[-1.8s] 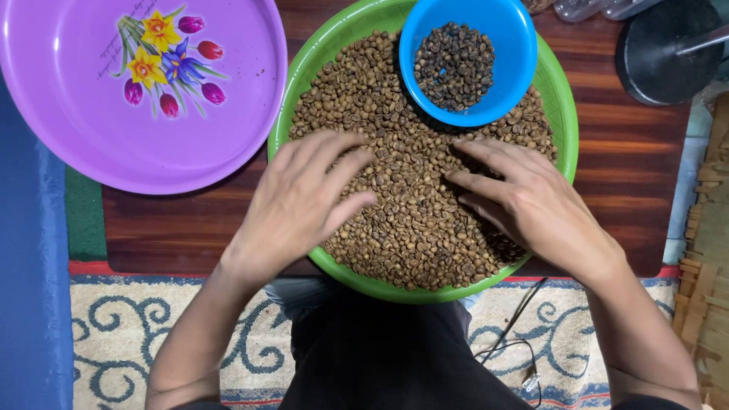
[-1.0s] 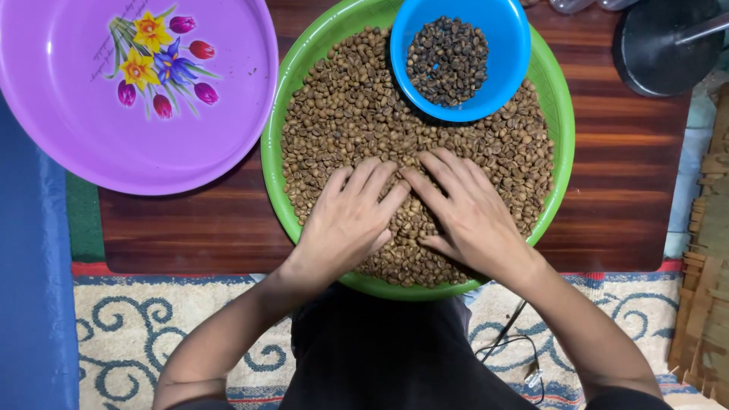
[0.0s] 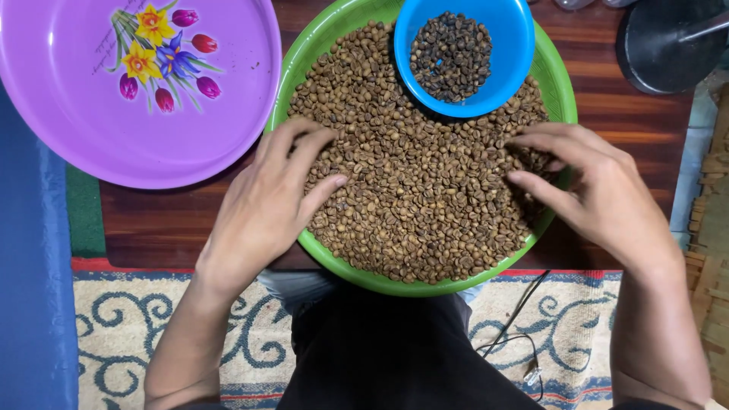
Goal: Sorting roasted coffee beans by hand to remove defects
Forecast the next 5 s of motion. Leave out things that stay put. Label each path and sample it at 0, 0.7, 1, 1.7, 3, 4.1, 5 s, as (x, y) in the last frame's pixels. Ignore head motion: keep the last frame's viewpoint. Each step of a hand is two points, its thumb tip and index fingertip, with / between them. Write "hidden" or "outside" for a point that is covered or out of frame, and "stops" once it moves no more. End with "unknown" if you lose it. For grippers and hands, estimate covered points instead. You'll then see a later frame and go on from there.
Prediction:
left hand: (345, 181)/(331, 133) (378, 176)/(366, 125) (398, 179)/(383, 124) (381, 207)/(399, 153) (367, 205)/(375, 164) (354, 192)/(354, 163) (384, 198)/(389, 173)
right hand: (512, 183)/(509, 140) (466, 200)/(475, 126) (433, 205)/(443, 125) (432, 217)/(413, 171) (450, 214)/(439, 187) (445, 215)/(443, 186) (410, 189)/(409, 170)

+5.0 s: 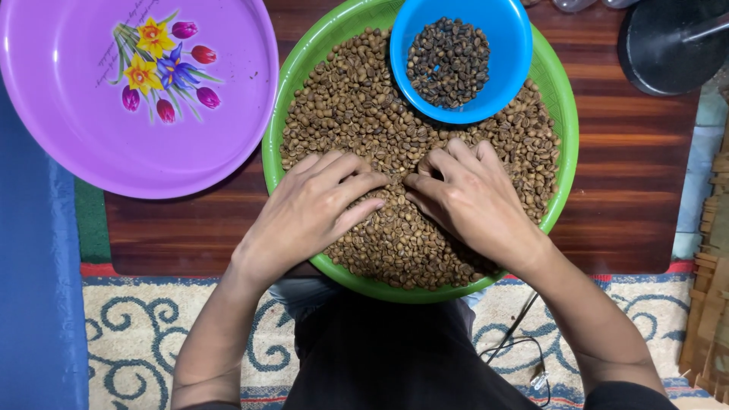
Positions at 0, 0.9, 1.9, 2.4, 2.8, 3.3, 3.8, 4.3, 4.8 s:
left hand: (383, 204)/(387, 179) (395, 181)/(400, 164) (400, 160)/(403, 145) (436, 71)/(426, 68) (420, 59)/(418, 75) (460, 108)/(449, 99) (388, 154)/(387, 139) (367, 190)/(371, 163) (344, 194)/(347, 165)
right hand: (409, 194)/(408, 175) (425, 190)/(429, 175) (463, 95)/(466, 81) (450, 89)/(459, 80) (472, 150)/(469, 139) (458, 164)/(459, 150) (457, 160)/(464, 152) (464, 80)/(465, 72) (447, 87)/(443, 69)

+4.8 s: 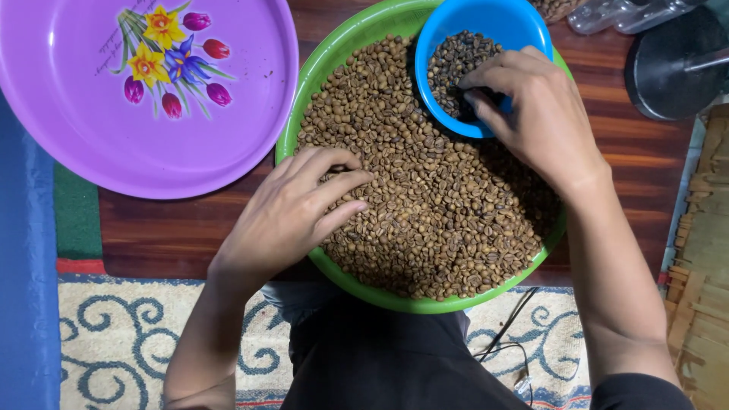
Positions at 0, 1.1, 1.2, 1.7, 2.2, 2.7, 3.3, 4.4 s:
left hand: (365, 206)/(369, 177) (378, 204)/(382, 175) (395, 222)/(395, 186) (386, 209)/(384, 195) (380, 219)/(378, 201) (376, 169)/(377, 147) (371, 165)/(368, 158) (378, 179)/(383, 170)
right hand: (470, 103)/(467, 85) (457, 227)/(450, 195) (456, 229)/(453, 198) (410, 197)/(410, 178) (406, 195)/(404, 180) (409, 188)/(405, 176) (426, 194)/(431, 177) (469, 136)/(463, 117)

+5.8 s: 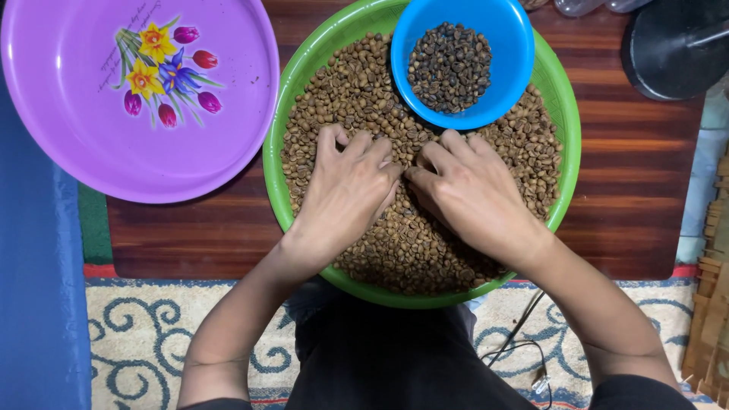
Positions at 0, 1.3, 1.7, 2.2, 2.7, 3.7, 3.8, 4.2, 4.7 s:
left hand: (393, 179)/(386, 180) (419, 168)/(417, 145) (452, 71)/(438, 79) (441, 66)/(444, 83) (391, 217)/(388, 198) (387, 211)/(392, 199) (386, 208)/(391, 197) (379, 206)/(388, 187) (406, 159)/(409, 144)
right hand: (419, 184)/(419, 176) (441, 160)/(448, 143) (461, 80)/(471, 69) (459, 89)/(470, 77) (420, 190)/(405, 162) (409, 179)/(399, 170) (408, 177)/(410, 174) (400, 185)/(399, 165) (439, 155)/(439, 132)

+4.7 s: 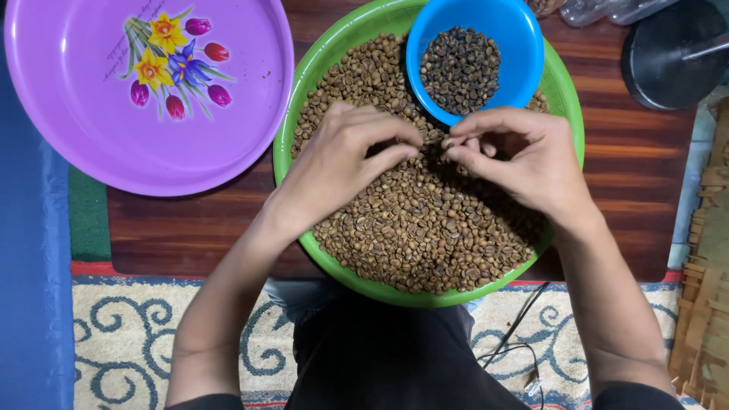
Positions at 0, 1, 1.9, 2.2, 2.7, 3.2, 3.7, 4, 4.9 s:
dark coffee bean: hidden hidden hidden (473, 174) (475, 178) (469, 210) (462, 209) (468, 184) hidden
left hand: (419, 158)/(423, 144) (445, 75)/(443, 77) (375, 229)/(377, 213) (379, 219)/(371, 226) (363, 216)/(372, 224) (365, 215)/(375, 219) (399, 213)/(402, 205) (413, 197)/(420, 174) (436, 57)/(440, 78)
right hand: (451, 155)/(452, 132) (482, 93)/(489, 76) (464, 202)/(458, 179) (475, 184)/(478, 174) (478, 188)/(483, 176) (477, 226)/(474, 208) (468, 227)/(465, 209) (474, 195)/(477, 176) (471, 92)/(476, 79)

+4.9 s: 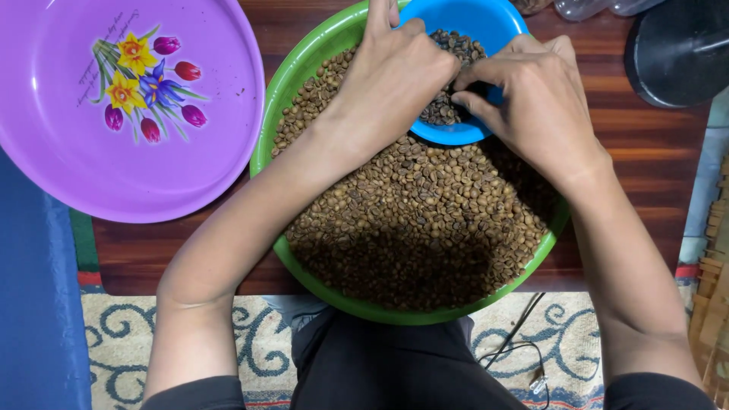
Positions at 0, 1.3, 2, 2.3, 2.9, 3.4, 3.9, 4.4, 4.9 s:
brown coffee bean: hidden hidden hidden hidden hidden hidden (437, 207) (453, 210) (473, 95)
left hand: (418, 65)/(422, 88) (344, 225)/(348, 205) (333, 220)/(337, 196) (343, 234)/(342, 221) (385, 252)/(381, 229) (385, 209)/(419, 196) (430, 219)/(436, 200) (447, 217)/(449, 207) (383, 171)/(385, 150)
right hand: (456, 101)/(461, 87) (397, 204)/(381, 177) (396, 214)/(389, 189) (415, 209)/(408, 194) (466, 219)/(460, 188) (488, 244)/(483, 210) (490, 236)/(489, 207) (452, 226)/(458, 214) (472, 98)/(483, 87)

